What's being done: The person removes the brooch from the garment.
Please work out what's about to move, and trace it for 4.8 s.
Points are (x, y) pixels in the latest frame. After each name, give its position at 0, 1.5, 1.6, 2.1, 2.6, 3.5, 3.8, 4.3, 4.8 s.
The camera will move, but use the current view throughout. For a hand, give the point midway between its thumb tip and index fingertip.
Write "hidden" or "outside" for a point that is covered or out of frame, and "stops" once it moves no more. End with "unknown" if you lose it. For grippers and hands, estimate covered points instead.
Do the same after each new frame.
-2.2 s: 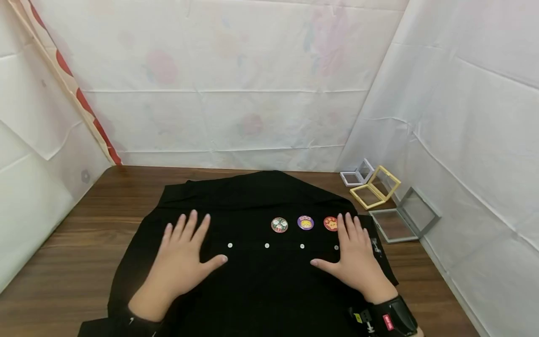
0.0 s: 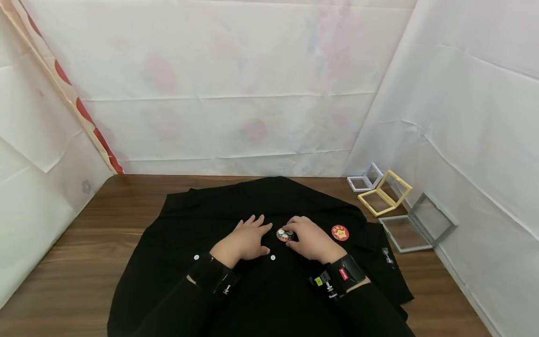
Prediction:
right hand: (275, 237) (282, 232) (282, 231) (281, 225) (281, 219) (276, 229) (276, 229) (277, 232) (278, 238)

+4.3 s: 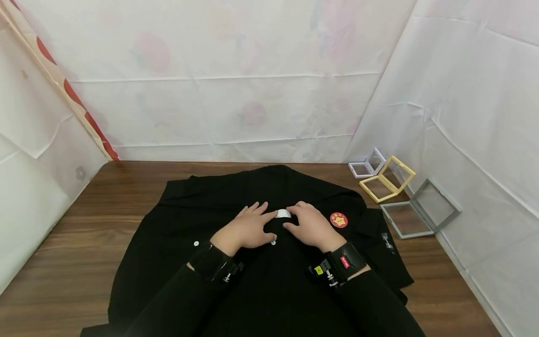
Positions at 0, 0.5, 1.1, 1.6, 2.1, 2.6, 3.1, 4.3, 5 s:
right hand: (277, 218) (279, 225) (278, 229) stops

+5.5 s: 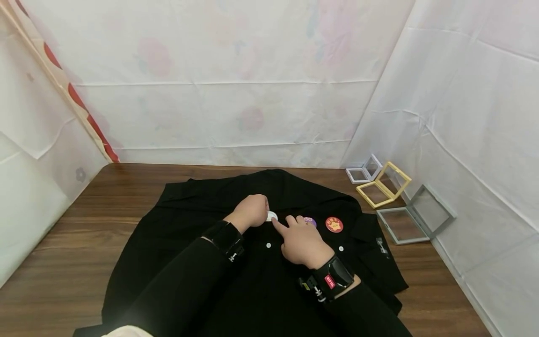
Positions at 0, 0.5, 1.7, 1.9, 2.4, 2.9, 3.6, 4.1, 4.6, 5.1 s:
round multicolored brooch with red rim: (270, 216) (264, 216) (257, 220) (264, 222) (267, 223) (268, 219) (274, 220) stops
left hand: (258, 214) (252, 212) (241, 220) (249, 225) (252, 227) (253, 225) (258, 227) stops

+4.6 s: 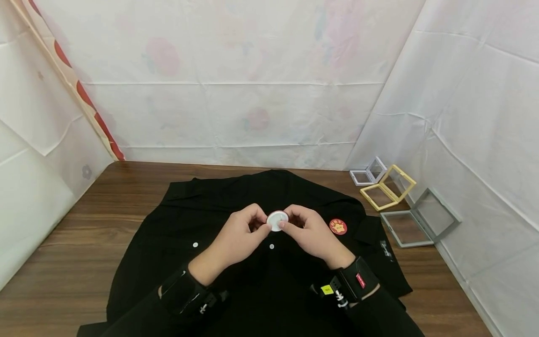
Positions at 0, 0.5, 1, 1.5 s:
round multicolored brooch with red rim: (277, 221) (277, 223) (281, 228) (285, 235)
left hand: (262, 228) (262, 227) (268, 234) (271, 239)
right hand: (271, 225) (269, 228) (276, 228) (278, 236)

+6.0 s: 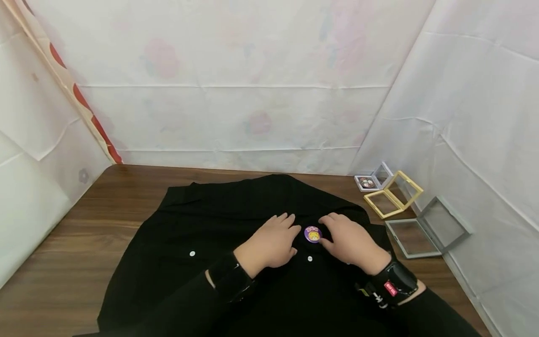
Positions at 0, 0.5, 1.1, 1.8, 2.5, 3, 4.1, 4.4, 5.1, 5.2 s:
round purple and yellow brooch: (312, 234) (313, 234) (313, 234) (313, 226) stops
right hand: (313, 233) (305, 238) (304, 238) (308, 230) (310, 221) (306, 227) (306, 228) (304, 237) (303, 242) (303, 242)

